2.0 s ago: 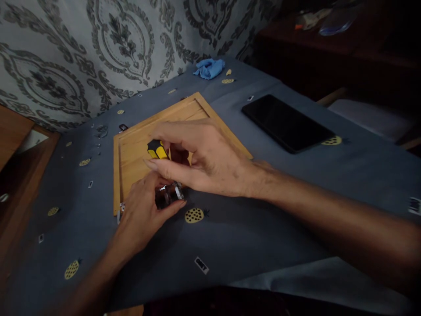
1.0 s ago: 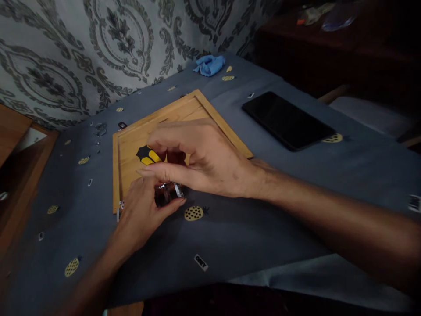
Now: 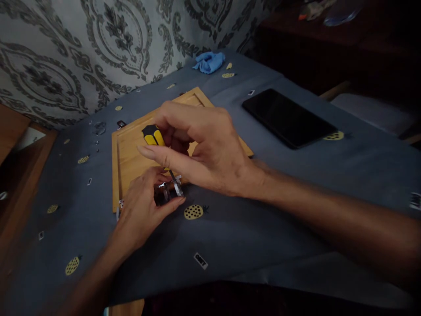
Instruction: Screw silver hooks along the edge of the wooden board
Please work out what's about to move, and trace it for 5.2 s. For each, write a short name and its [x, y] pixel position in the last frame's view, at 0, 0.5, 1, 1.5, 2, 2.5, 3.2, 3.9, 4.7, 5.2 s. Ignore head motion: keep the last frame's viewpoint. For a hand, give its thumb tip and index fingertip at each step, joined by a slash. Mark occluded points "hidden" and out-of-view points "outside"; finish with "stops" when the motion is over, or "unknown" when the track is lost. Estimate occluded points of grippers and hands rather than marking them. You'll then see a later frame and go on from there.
yellow and black screwdriver: [162, 152] [161, 154] [160, 155] [155, 163] [149, 164] [149, 157] [155, 155] [154, 159] [152, 158] [165, 150]
left hand: [181, 192]/[169, 174] [180, 192]/[168, 180] [181, 192]/[169, 182] [180, 192]/[166, 184] [180, 192]/[166, 183] [180, 192]/[166, 185] [181, 193]/[169, 181] [180, 192]/[167, 184] [180, 192]/[167, 181] [181, 193]/[170, 173]
right hand: [138, 144]/[168, 153] [142, 150]/[169, 158] [143, 151]/[170, 160] [136, 169]/[168, 169] [138, 172]/[169, 173] [130, 155]/[170, 169] [137, 156]/[174, 160] [139, 164]/[170, 163] [129, 160]/[173, 164] [142, 153]/[178, 158]

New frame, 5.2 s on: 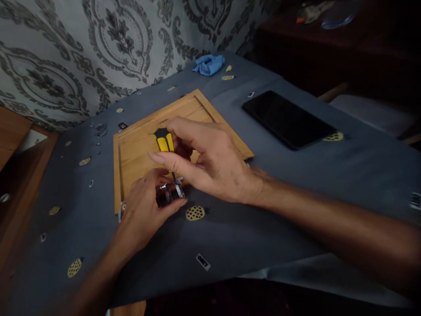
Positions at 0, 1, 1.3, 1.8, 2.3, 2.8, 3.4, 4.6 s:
yellow and black screwdriver: [168, 153] [163, 161] [160, 166] [160, 162] [166, 153] [164, 158] [161, 168] [170, 152]
left hand: [183, 194]/[171, 174] [181, 194]/[170, 183] [180, 193]/[169, 184] [181, 194]/[168, 183] [181, 194]/[170, 176] [181, 193]/[170, 181] [181, 194]/[172, 181] [182, 197]/[171, 178]
right hand: [146, 155]/[180, 160] [150, 169]/[176, 170] [150, 174]/[175, 177] [145, 167]/[180, 171] [153, 155]/[179, 162] [151, 163]/[182, 168] [145, 179]/[170, 176] [157, 162]/[174, 164]

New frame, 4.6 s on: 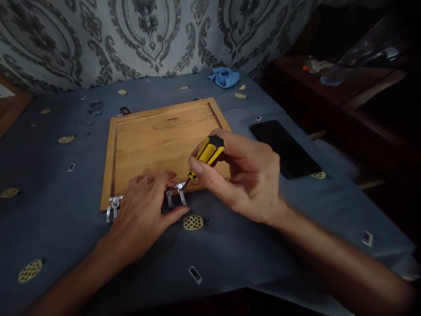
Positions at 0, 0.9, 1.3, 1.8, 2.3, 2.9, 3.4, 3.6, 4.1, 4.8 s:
yellow and black screwdriver: [203, 161] [211, 157] [210, 160] [207, 164] [203, 169] [197, 175] [197, 177] [195, 177] [228, 160] [206, 163]
left hand: [182, 203]/[176, 182] [181, 199]/[175, 181] [181, 199]/[172, 184] [182, 198]/[172, 184] [183, 199]/[172, 185] [183, 200]/[167, 193] [183, 198]/[170, 188] [183, 198]/[169, 191] [182, 200]/[174, 179] [182, 202]/[175, 179]
right hand: [185, 168]/[204, 175] [199, 158]/[214, 172] [196, 161]/[219, 175] [196, 165]/[226, 179] [187, 176]/[225, 187] [180, 178]/[214, 181] [175, 179]/[215, 189] [172, 182]/[211, 190] [203, 152]/[235, 174] [186, 163]/[218, 178]

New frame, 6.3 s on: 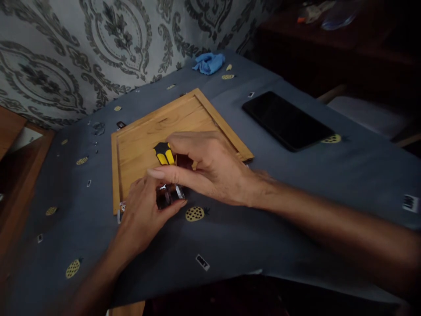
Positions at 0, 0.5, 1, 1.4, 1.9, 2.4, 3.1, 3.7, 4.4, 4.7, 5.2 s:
yellow and black screwdriver: [168, 163] [172, 155] [170, 162] [169, 163] [161, 169] [168, 154] [163, 164] [160, 172] [167, 153] [165, 159] [163, 164]
right hand: [146, 170]/[184, 174] [148, 161]/[183, 168] [149, 168]/[180, 173] [149, 167]/[182, 175] [153, 177]/[179, 181] [148, 163]/[188, 172] [147, 174]/[179, 177] [148, 181]/[173, 181] [149, 159]/[185, 168] [152, 164]/[181, 171] [152, 169]/[183, 175]

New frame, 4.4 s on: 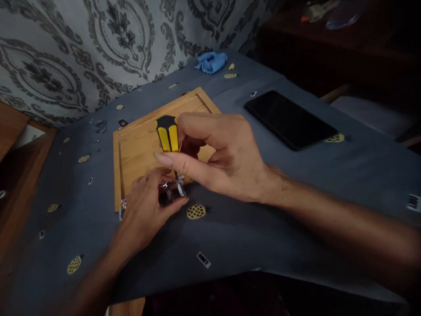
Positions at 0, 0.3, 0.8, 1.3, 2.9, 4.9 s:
yellow and black screwdriver: [171, 148] [168, 155] [166, 159] [165, 162] [169, 153] [161, 163]
right hand: [153, 154]/[189, 163] [155, 160]/[184, 167] [156, 164]/[186, 171] [156, 168]/[184, 175] [157, 159]/[184, 165] [144, 174]/[170, 169]

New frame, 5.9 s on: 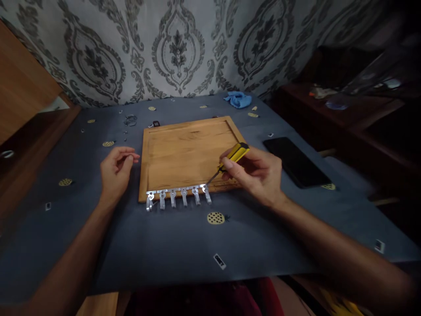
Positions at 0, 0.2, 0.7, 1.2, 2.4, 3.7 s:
yellow and black screwdriver: [229, 161] [244, 153] [233, 159] [236, 159] [236, 150] [237, 150]
left hand: [135, 155]/[134, 152] [131, 155]/[130, 152] [124, 157]/[123, 154] [125, 157]/[123, 154] [127, 142]/[126, 141] [125, 133]/[120, 130]
right hand: [220, 161]/[224, 165] [238, 153]/[233, 152] [227, 165]/[224, 155] [229, 164]/[227, 155] [232, 146]/[230, 154] [233, 145]/[233, 155]

